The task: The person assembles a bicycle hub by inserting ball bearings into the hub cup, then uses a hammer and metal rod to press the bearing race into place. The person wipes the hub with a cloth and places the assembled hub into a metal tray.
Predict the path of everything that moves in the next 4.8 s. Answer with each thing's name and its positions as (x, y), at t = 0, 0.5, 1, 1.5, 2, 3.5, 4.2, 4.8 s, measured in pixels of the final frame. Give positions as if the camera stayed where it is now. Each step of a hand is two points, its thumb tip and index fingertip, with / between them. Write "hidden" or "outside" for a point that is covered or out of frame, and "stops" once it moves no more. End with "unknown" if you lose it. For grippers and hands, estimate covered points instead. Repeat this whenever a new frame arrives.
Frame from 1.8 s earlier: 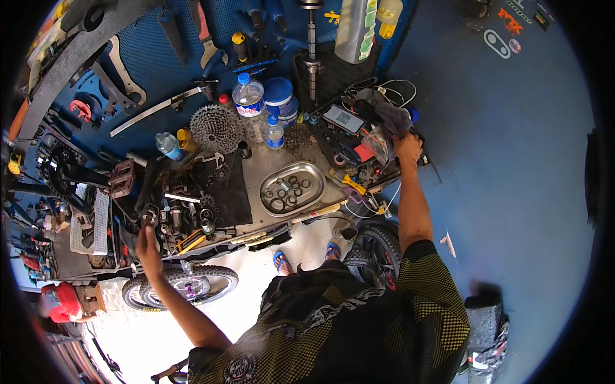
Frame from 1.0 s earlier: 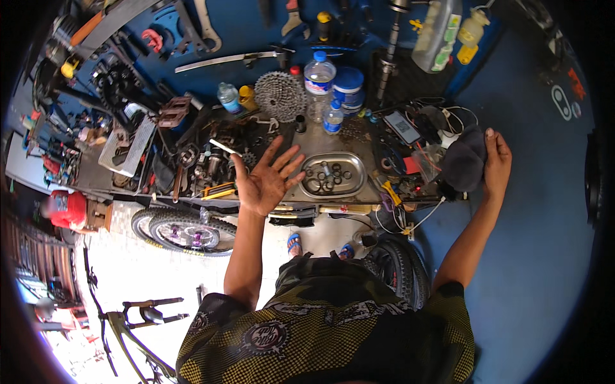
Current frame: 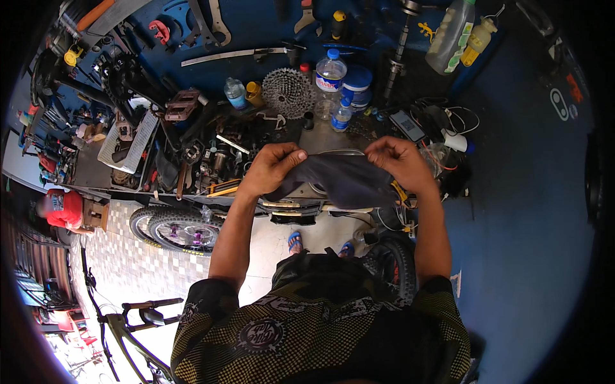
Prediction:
dark grey cloth: (338, 180) (312, 178) (323, 199) (342, 174) (339, 153) (396, 149) (352, 156) (351, 149)
left hand: (305, 154)/(302, 163) (301, 147)/(307, 145) (297, 167)/(289, 157) (313, 154)/(310, 147) (349, 102)/(338, 98) (269, 159)/(338, 160) (360, 168)/(361, 147) (302, 118)/(357, 139)
right hand: (369, 157)/(367, 154) (331, 199)/(328, 171) (342, 187)/(344, 192) (378, 164)/(383, 147) (362, 164)/(347, 156) (378, 135)/(399, 114) (370, 143)/(360, 135) (331, 142)/(334, 138)

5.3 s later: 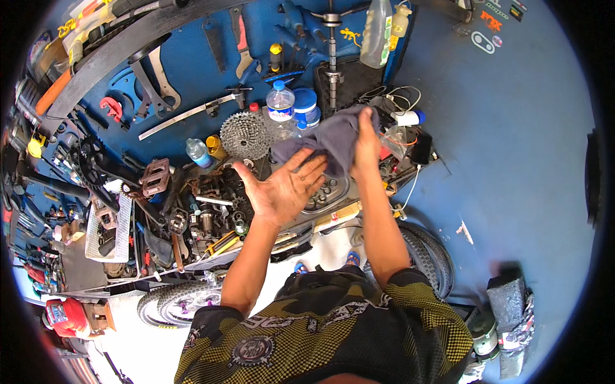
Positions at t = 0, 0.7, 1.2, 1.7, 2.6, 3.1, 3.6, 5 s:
dark grey cloth: (329, 139) (325, 180) (324, 166) (374, 142) (355, 108) (364, 107) stops
left hand: (230, 164)/(313, 150) (274, 180)/(322, 180) (340, 163)/(334, 150) (354, 156)/(352, 147) (264, 221)/(263, 217) (299, 213)/(288, 206) (281, 218)/(277, 210) (288, 230)/(285, 226)
right hand: (365, 111)/(338, 117) (318, 169)/(319, 165) (339, 143)/(336, 143) (403, 92)/(389, 101) (361, 99)/(365, 94) (338, 176)/(336, 168) (336, 182)/(335, 172) (336, 185)/(335, 175)

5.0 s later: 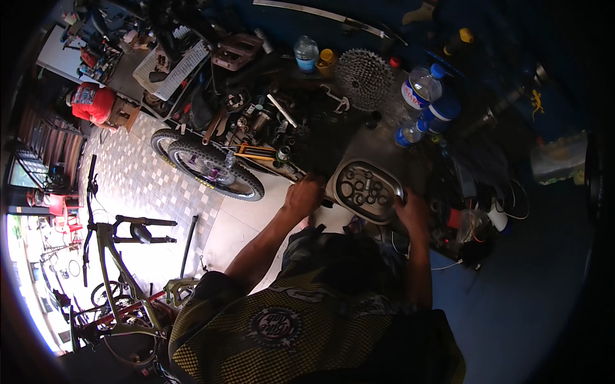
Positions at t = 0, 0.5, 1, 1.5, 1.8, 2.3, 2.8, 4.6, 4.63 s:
yellow-handled pliers: (419, 232) (419, 232) (419, 232) (419, 232) (419, 232) (419, 232) (416, 228) (454, 209) (454, 209)
purple-handled scissors: (417, 235) (417, 235) (417, 235) (417, 235) (417, 235) (417, 235) hidden (394, 249) (393, 251)
left hand: (321, 190)/(322, 184) (315, 188)/(321, 181) (317, 191)/(314, 186) (322, 188)/(323, 180) (328, 188)/(328, 181) (334, 188)/(335, 181) (344, 186)/(347, 179) (370, 199)/(375, 194) (377, 200)/(382, 195)
right hand: (395, 197)/(403, 188) (396, 197)/(404, 191) (391, 196)/(400, 188) (371, 196)/(383, 182) (356, 203)/(362, 191) (403, 233)/(421, 228) (407, 236)/(422, 231) (402, 238)/(400, 234) (400, 242)/(397, 237)

